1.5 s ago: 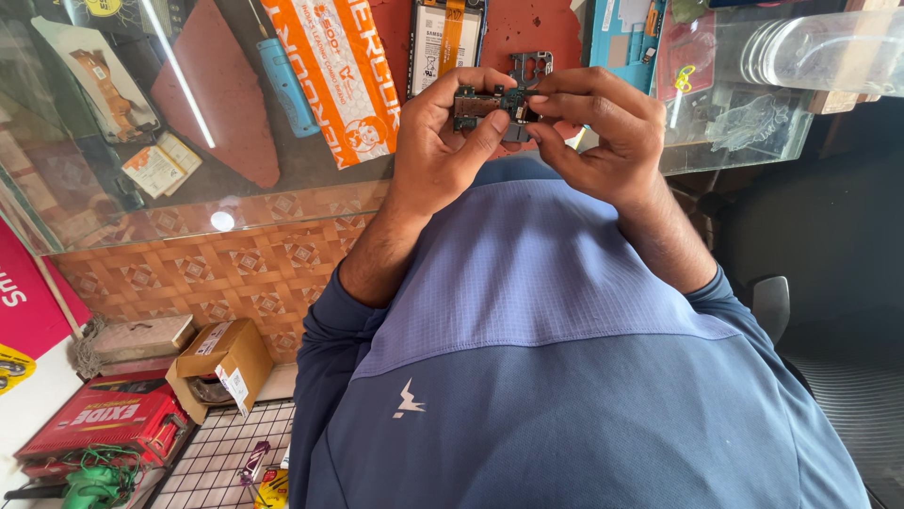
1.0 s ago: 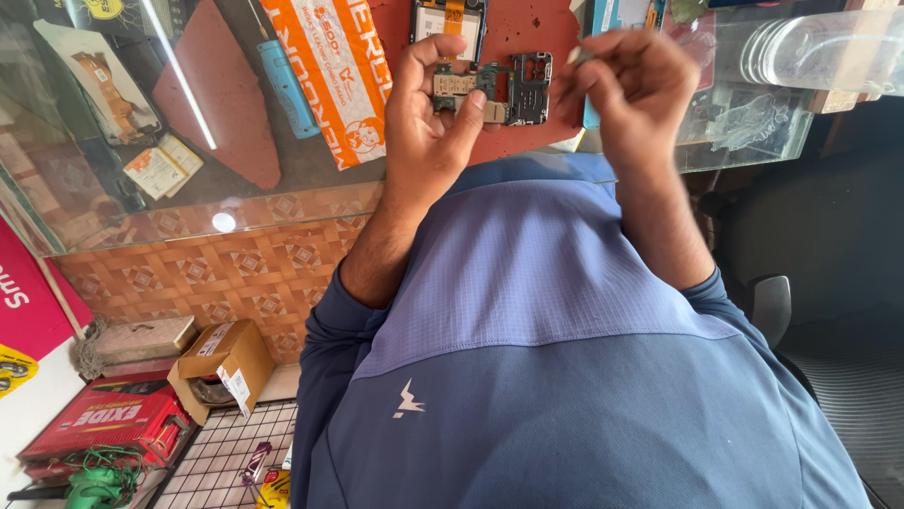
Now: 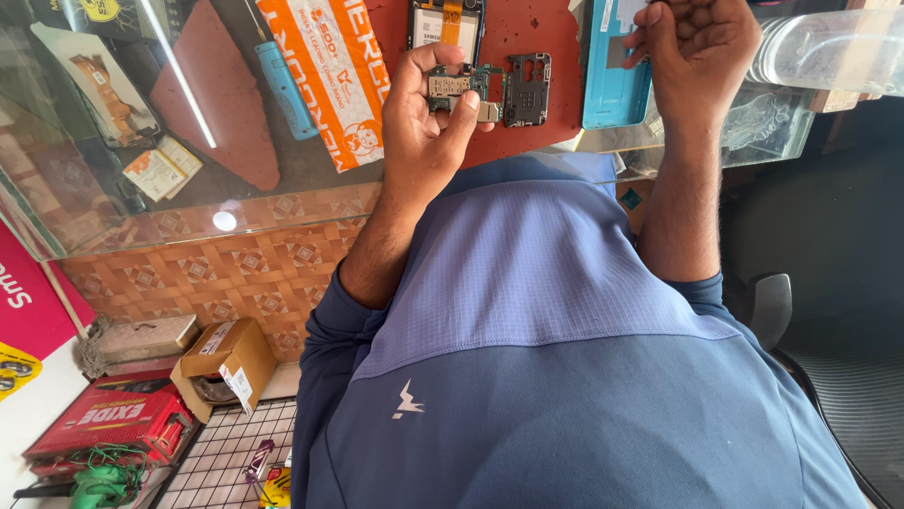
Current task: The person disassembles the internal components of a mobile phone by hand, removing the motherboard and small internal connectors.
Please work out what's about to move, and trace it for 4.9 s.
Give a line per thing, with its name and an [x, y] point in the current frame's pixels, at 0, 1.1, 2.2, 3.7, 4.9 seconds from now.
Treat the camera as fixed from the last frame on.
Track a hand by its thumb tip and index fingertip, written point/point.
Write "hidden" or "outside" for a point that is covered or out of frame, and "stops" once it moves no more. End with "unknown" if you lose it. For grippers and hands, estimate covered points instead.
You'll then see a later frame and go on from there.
green phone motherboard: [465, 91] [464, 91] [485, 100] [486, 114] [527, 130]
tiny phone camera module: hidden [625, 14] [511, 105] [517, 116] [542, 125]
left hand: [474, 93]/[458, 53] [474, 94]/[458, 54] [503, 107]/[491, 70] [504, 124]/[488, 87] [522, 138]/[525, 111]
right hand: outside/[662, 1] [637, 3]/outside [516, 114]/[522, 96] [519, 130]/[535, 100] [544, 117]/[563, 100]

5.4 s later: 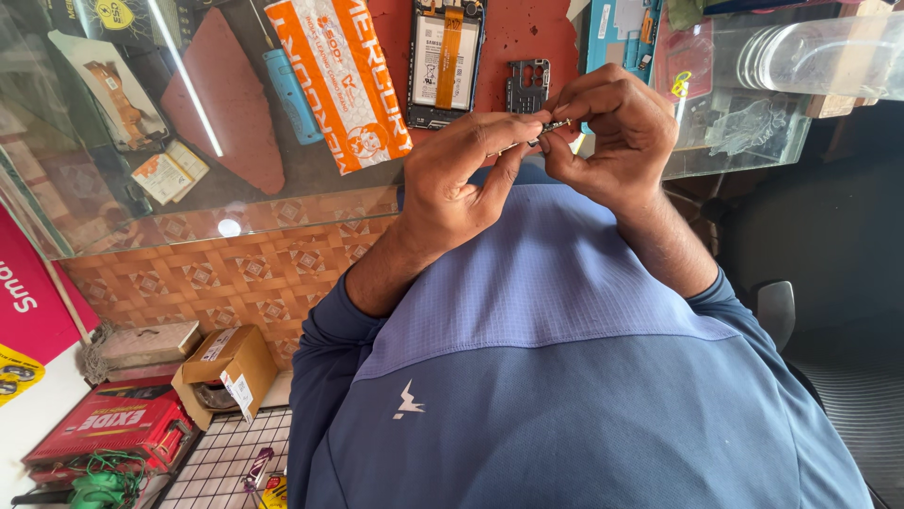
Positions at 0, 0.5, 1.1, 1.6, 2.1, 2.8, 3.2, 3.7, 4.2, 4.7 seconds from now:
green phone motherboard: [531, 136] [502, 112] [497, 106] [497, 105] [508, 92] [510, 113] [498, 113] [507, 109] [516, 147] [513, 154]
tiny phone camera module: [545, 133] [530, 115] [519, 120] [520, 116] [586, 103] [590, 102] [578, 110] [549, 119] [549, 148] [547, 150]
left hand: [527, 143]/[530, 120] [516, 125]/[509, 85] [509, 113]/[503, 86] [507, 113]/[503, 84] [502, 116]/[508, 105] [496, 130]/[505, 126] [509, 122]/[498, 97] [514, 121]/[505, 80] [534, 160]/[531, 123] [529, 159]/[529, 135]
right hand: [550, 126]/[568, 108] [531, 117]/[553, 94] [523, 110]/[538, 98] [527, 105]/[538, 104] [582, 110]/[602, 98] [588, 111]/[612, 92] [581, 112]/[594, 96] [548, 124]/[560, 103] [551, 148]/[562, 134] [535, 158]/[552, 153]

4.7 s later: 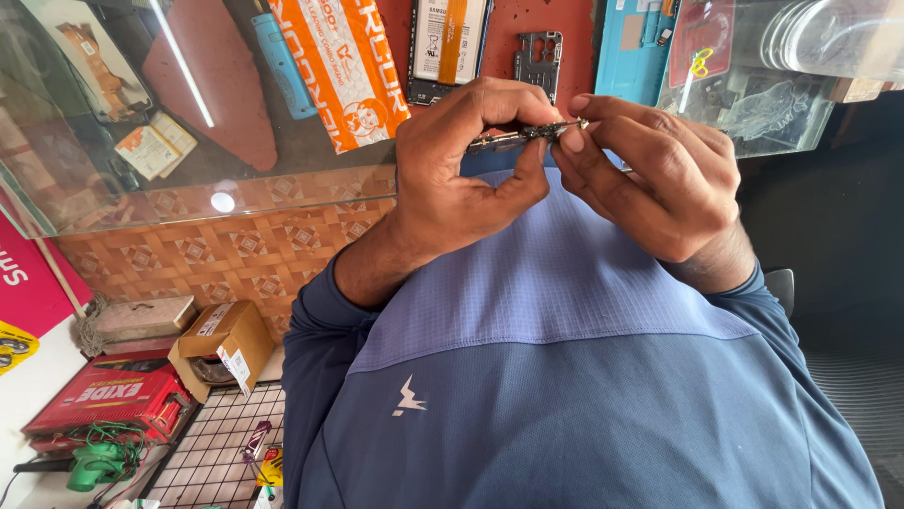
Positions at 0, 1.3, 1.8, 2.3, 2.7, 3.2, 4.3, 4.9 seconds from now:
green phone motherboard: [525, 134] [488, 66] [490, 71] [493, 73] [498, 73] [510, 85] [513, 94] [507, 97]
left hand: [542, 140]/[543, 113] [500, 59]/[499, 34] [500, 60]/[505, 41] [503, 60]/[508, 41] [507, 64]/[511, 41] [525, 78]/[525, 56] [533, 89]/[534, 72] [533, 96]/[526, 81]
right hand: [549, 138]/[568, 133] outside outside [705, 16]/[691, 2] [680, 43]/[677, 32] [594, 76]/[598, 61] [552, 92]/[555, 77] [543, 107]/[543, 91]

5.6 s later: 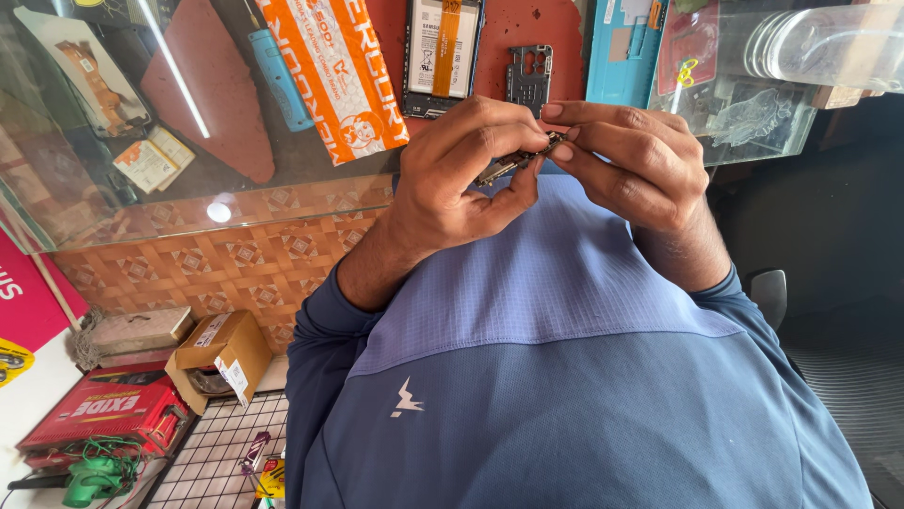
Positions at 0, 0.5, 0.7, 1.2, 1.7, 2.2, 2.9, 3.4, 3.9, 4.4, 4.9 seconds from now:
green phone motherboard: [517, 158] [516, 156] [516, 151] [517, 152] [515, 150] [516, 156] [521, 159] [522, 156] [517, 152] [502, 96] [548, 18]
left hand: [537, 154]/[535, 135] [530, 151]/[535, 132] [533, 150]/[532, 131] [536, 150]/[529, 133] [536, 146]/[528, 133] [535, 153]/[528, 135] [537, 158]/[541, 135] [539, 155]/[538, 140] [529, 149]/[523, 134] [500, 100]/[499, 58] [491, 45]/outside
right hand: [542, 144]/[559, 145] [546, 144]/[553, 142] [546, 151]/[547, 146] [546, 143]/[545, 142] [541, 142]/[542, 142] [544, 145]/[551, 147] [548, 140]/[564, 144] [551, 142]/[559, 148] [542, 159]/[556, 154] [538, 105]/[549, 76] [559, 44]/[567, 33]

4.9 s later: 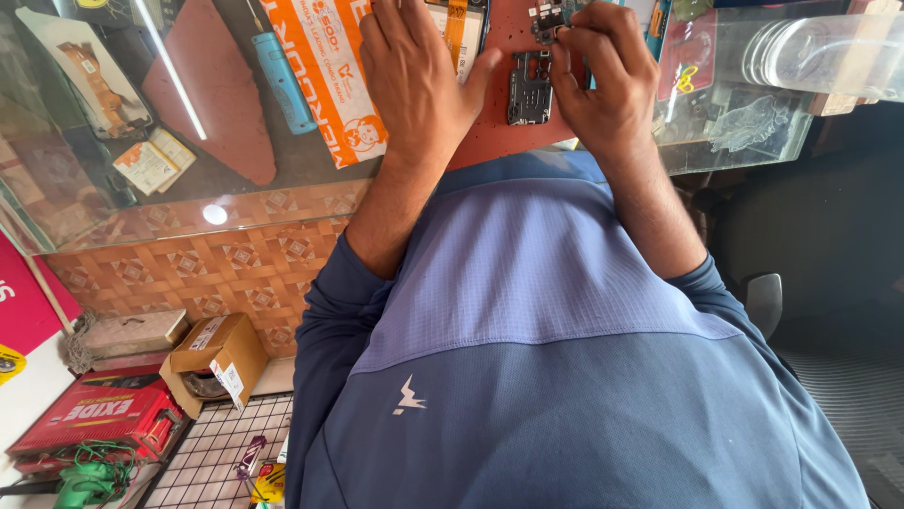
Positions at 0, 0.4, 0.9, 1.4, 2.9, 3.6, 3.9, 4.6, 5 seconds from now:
green phone motherboard: [551, 17] [542, 19] [544, 13] [562, 2] [555, 30] [585, 26] [526, 58] [524, 72] [522, 69]
open phone body with battery: [455, 31] [453, 21] [437, 57] [447, 66] [475, 102] [498, 123] [507, 123] stops
left hand: [493, 45]/outside [478, 38]/outside [459, 49]/outside [445, 50]/[424, 5] [454, 60]/[467, 49] [484, 89]/[499, 60] [497, 100]/[507, 56] [500, 109]/[502, 49] [502, 108]/[504, 49]
right hand: [562, 44]/[569, 32] [563, 46]/[565, 26] [551, 60]/outside [587, 14]/outside [555, 37]/[582, 1] [628, 36]/[646, 26] [575, 60]/[585, 42] [566, 74]/[571, 57] [565, 67]/[569, 53]

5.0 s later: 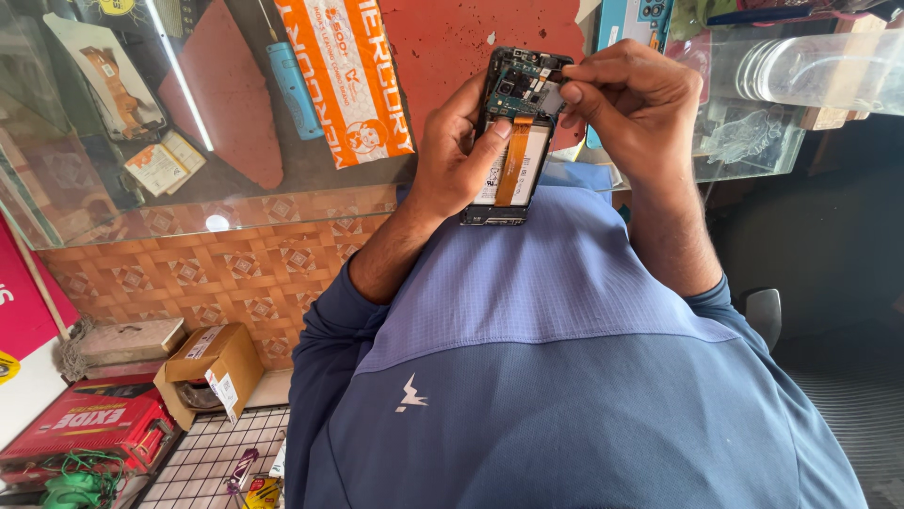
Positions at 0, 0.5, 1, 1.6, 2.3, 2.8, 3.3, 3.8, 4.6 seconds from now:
green phone motherboard: [527, 85] [528, 83] [536, 91] [539, 93] [546, 109] stops
open phone body with battery: [516, 137] [514, 137] [518, 141] [521, 144] stops
left hand: [507, 122]/[510, 66] [507, 124]/[510, 65] [517, 131]/[518, 67] [515, 136]/[515, 71] [541, 128]/[535, 103] [530, 115]/[525, 111] [526, 123]/[527, 112] [509, 127]/[525, 96] [501, 132]/[521, 107]
right hand: [568, 84]/[572, 71] [567, 79]/[573, 60] [575, 86]/[579, 72] [579, 87]/[585, 71] [580, 97]/[592, 82] [577, 95]/[602, 77] [582, 121]/[587, 114] [579, 124]/[578, 100] [574, 129]/[577, 102]

